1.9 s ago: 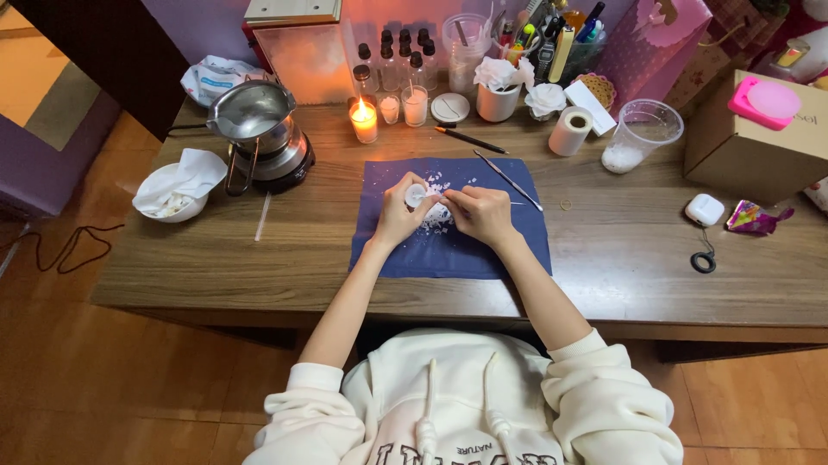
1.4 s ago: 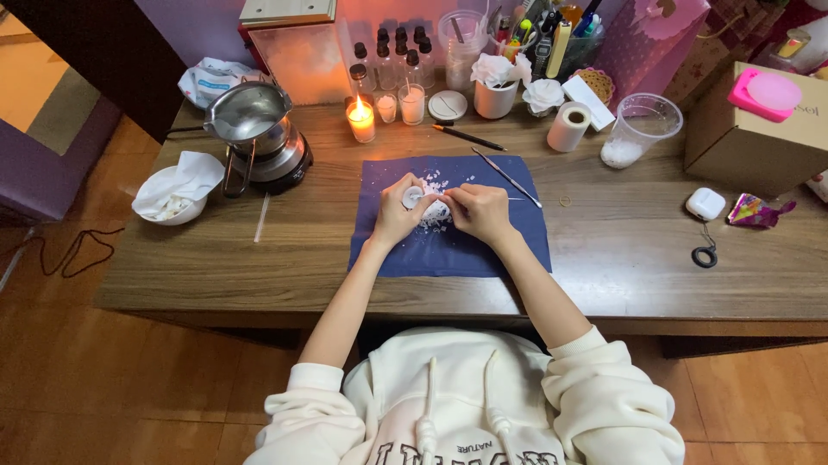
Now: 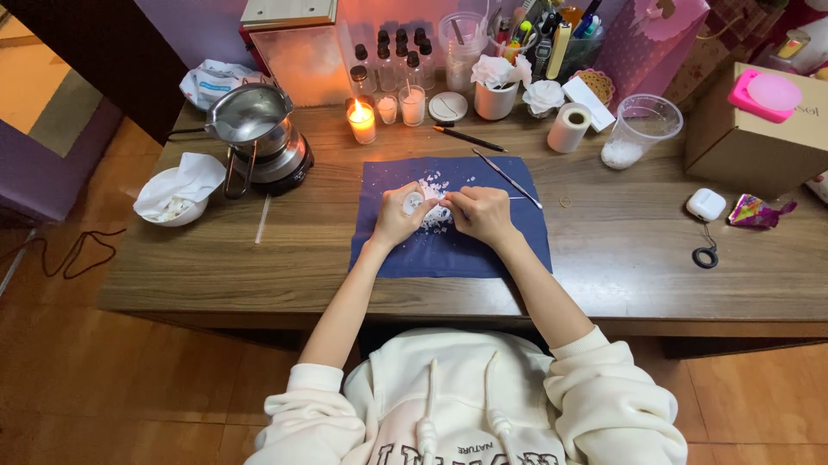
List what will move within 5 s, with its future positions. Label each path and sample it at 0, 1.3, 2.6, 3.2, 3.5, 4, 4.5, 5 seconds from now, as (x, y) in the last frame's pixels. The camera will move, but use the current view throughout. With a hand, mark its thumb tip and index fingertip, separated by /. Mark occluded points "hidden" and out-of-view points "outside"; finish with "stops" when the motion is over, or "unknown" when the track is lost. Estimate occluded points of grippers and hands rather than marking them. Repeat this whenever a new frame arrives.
small white wax candle: (413, 203) (416, 194) (412, 201) (410, 203) (410, 204) (398, 194) (407, 180) (412, 198)
left hand: (438, 199)/(420, 205) (435, 206)/(422, 184) (433, 200)/(423, 203) (432, 199)/(420, 208) (431, 194)/(424, 211) (420, 181)/(416, 187) (418, 186)/(416, 166) (431, 199)/(423, 187)

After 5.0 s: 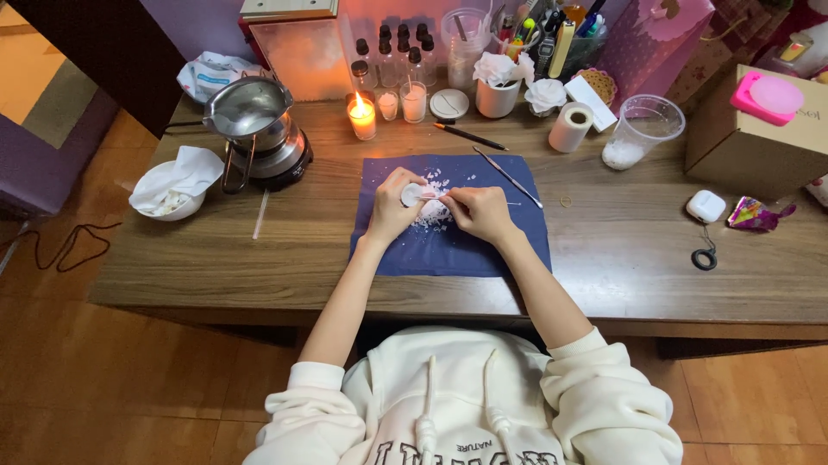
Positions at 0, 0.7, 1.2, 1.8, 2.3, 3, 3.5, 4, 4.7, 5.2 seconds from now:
left hand: (433, 196)/(425, 184) (437, 200)/(420, 191) (435, 196)/(421, 203) (435, 199)/(422, 210) (437, 199)/(421, 202) (436, 197)/(421, 209) (437, 201)/(424, 214) (436, 198)/(425, 210) (437, 201)/(424, 173) (439, 198)/(424, 188)

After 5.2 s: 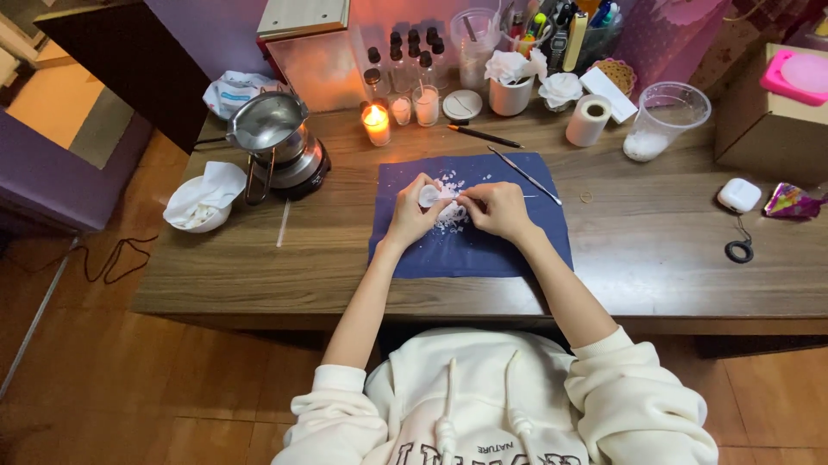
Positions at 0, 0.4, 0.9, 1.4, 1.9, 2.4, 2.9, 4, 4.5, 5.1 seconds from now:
thin metal carving tool: (480, 198) (479, 198) (482, 197) (482, 196) (484, 197) (481, 196) (475, 185) (478, 188) (425, 131) (411, 121)
left hand: (452, 201)/(437, 192) (451, 202)/(436, 196) (451, 201)/(436, 203) (451, 204)/(436, 208) (451, 203)/(436, 209) (450, 207)/(435, 211) (432, 197)/(436, 188) (424, 192)/(427, 190) (447, 202)/(433, 197) (429, 190)/(431, 186)
right hand: (459, 196)/(463, 201) (460, 196)/(466, 202) (462, 195)/(470, 204) (463, 197)/(469, 204) (463, 196)/(468, 202) (463, 196)/(468, 202) (470, 184)/(470, 188) (477, 187)/(478, 195) (425, 138)/(422, 139) (412, 121)/(409, 120)

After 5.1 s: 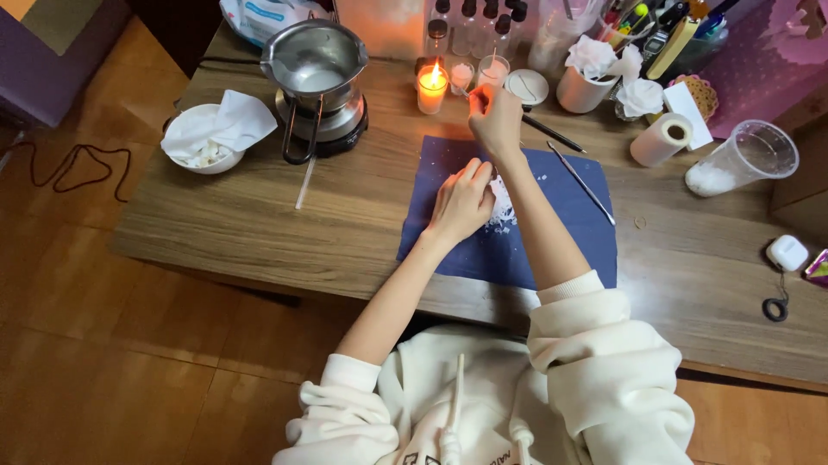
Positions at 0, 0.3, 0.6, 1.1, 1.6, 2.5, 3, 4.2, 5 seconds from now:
small white wax candle: hidden hidden hidden hidden (489, 186) (495, 199) (491, 196) (293, 187) (296, 161)
thin metal carving tool: (474, 98) (473, 99) (472, 101) (472, 102) (536, 183) (549, 208) (555, 202) (355, 181) (301, 154)
left hand: (486, 187)/(489, 182) (488, 190)/(492, 183) (486, 189)/(490, 185) (485, 190)/(490, 187) (501, 197)/(498, 177) (514, 202)/(508, 194) (504, 193)/(505, 189) (277, 168)/(268, 156) (274, 137)/(282, 136)
right hand: (474, 99)/(471, 97) (473, 101)/(471, 102) (469, 100)/(467, 100) (468, 102)/(468, 103) (534, 179)/(531, 182) (556, 207)/(551, 207) (559, 199)/(552, 202) (354, 185)/(355, 180) (303, 157)/(298, 159)

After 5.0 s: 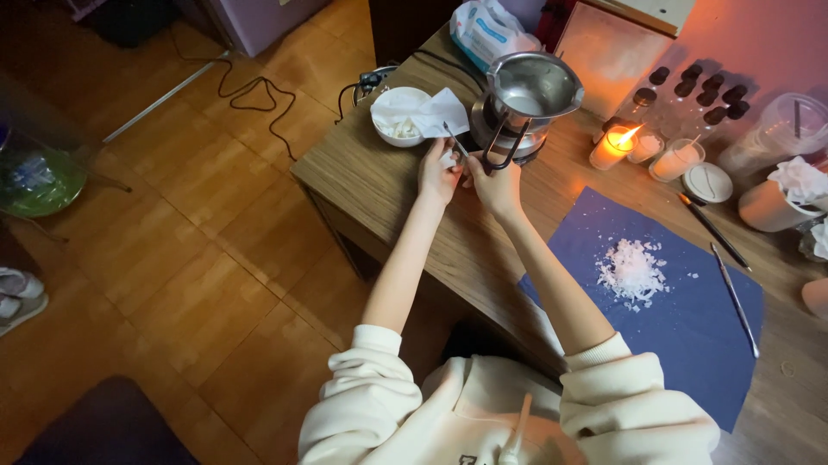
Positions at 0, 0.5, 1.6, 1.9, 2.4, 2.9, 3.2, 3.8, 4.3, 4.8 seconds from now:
small white wax candle: (449, 159) (446, 158) (498, 234) (577, 275) (664, 230) (627, 225) (523, 208) (456, 179) stops
thin metal carving tool: (467, 155) (466, 161) (589, 261) (665, 328) (759, 294) (736, 400) (686, 324) (480, 168) (490, 167) (494, 177)
left hand: (442, 132)/(448, 134) (447, 133)/(446, 142) (490, 212)/(501, 205) (573, 261)/(589, 244) (686, 242)/(691, 223) (641, 234)/(650, 221) (532, 186)/(540, 190) (461, 161)/(461, 162) (461, 150)/(461, 150) (460, 153)/(461, 152)
right hand: (468, 159)/(462, 159) (469, 168)/(466, 163) (592, 264)/(586, 257) (678, 327)/(670, 326) (778, 298)/(763, 296) (785, 388)/(743, 392) (696, 326)/(685, 313) (485, 174)/(481, 170) (499, 177)/(492, 170) (500, 186)/(501, 193)

